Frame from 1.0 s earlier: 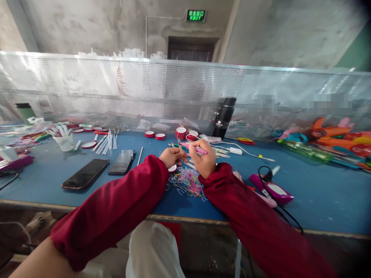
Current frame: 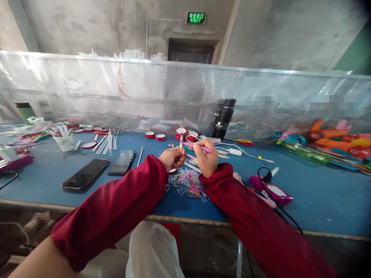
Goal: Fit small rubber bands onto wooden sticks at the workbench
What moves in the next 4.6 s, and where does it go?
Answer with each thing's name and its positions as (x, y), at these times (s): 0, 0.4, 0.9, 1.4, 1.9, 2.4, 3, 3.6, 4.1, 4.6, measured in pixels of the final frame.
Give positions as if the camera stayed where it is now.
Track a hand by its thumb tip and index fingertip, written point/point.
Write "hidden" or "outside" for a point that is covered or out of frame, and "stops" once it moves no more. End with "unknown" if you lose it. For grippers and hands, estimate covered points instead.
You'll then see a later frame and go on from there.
left hand: (186, 151)/(183, 153) (187, 152)/(184, 154) (186, 151)/(183, 153) (187, 151)/(184, 154) (187, 148)/(187, 153) (187, 149)/(187, 154) (187, 149)/(186, 154) (187, 150)/(186, 155) (189, 157)/(187, 160) (191, 155)/(190, 160)

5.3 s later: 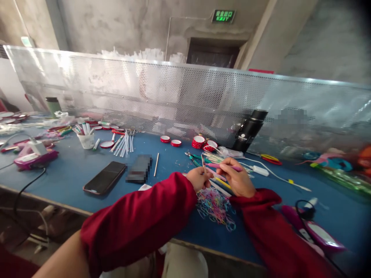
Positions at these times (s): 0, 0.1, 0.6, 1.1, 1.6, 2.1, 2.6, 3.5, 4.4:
left hand: (208, 175)/(211, 178) (209, 174)/(211, 176) (208, 173)/(209, 176) (205, 176)/(208, 178) (204, 175)/(207, 177) (203, 171)/(206, 177) (203, 174)/(206, 177) stops

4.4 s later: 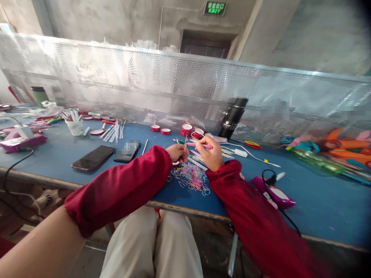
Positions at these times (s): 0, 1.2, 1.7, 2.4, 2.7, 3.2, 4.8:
left hand: (186, 152)/(189, 154) (186, 152)/(188, 153) (187, 150)/(189, 153) (187, 151)/(189, 153) (188, 150)/(189, 153) (186, 151)/(188, 153) (194, 147)/(196, 152)
right hand: (197, 143)/(198, 147) (198, 143)/(199, 147) (200, 141)/(201, 145) (198, 142)/(199, 146) (200, 142)/(201, 146) (198, 142)/(198, 146) (194, 143)/(197, 139)

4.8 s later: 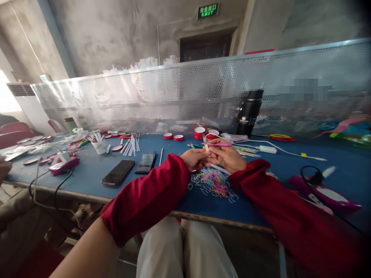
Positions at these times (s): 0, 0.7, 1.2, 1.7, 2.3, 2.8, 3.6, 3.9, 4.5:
wooden stick: (206, 147) (211, 146) (210, 144) (208, 142) (204, 144) (197, 144) stops
left hand: (211, 152)/(214, 156) (209, 151)/(217, 154) (211, 153)/(216, 154) (211, 151)/(211, 152) (213, 153)/(210, 158) (203, 152)/(206, 155) (204, 155)/(206, 157) stops
right hand: (210, 147)/(212, 143) (211, 147)/(214, 143) (212, 147)/(215, 143) (210, 146)/(215, 143) (208, 149)/(211, 144) (228, 136)/(218, 137) (213, 145)/(214, 148) stops

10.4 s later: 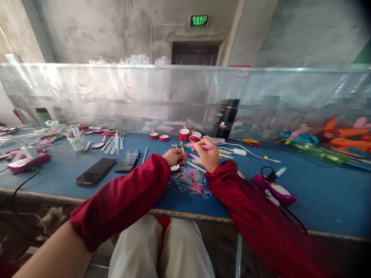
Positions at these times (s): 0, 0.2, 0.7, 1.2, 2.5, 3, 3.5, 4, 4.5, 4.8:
wooden stick: (182, 146) (181, 145) (176, 143) (176, 141) (174, 141) (176, 140) (177, 140) (177, 140) (180, 143) (180, 142)
pink marker pen: (198, 146) (199, 145) (197, 152) hidden (200, 160) stops
pink hot glue gun: (259, 192) (259, 192) (259, 192) (259, 192) (259, 192) (259, 192) (259, 192) (259, 192) (259, 192) (242, 201)
left hand: (186, 155)/(187, 158) (186, 154)/(186, 156) (180, 147)/(183, 151) (180, 147)/(183, 151) (178, 145)/(181, 149) (179, 145)/(183, 149) (180, 146)/(183, 150) (183, 147)/(184, 152) (183, 149)/(185, 153) (183, 148)/(186, 146)
right hand: (196, 144)/(196, 147) (197, 143)/(197, 146) (190, 154)/(194, 150) (192, 160)/(201, 161) unknown

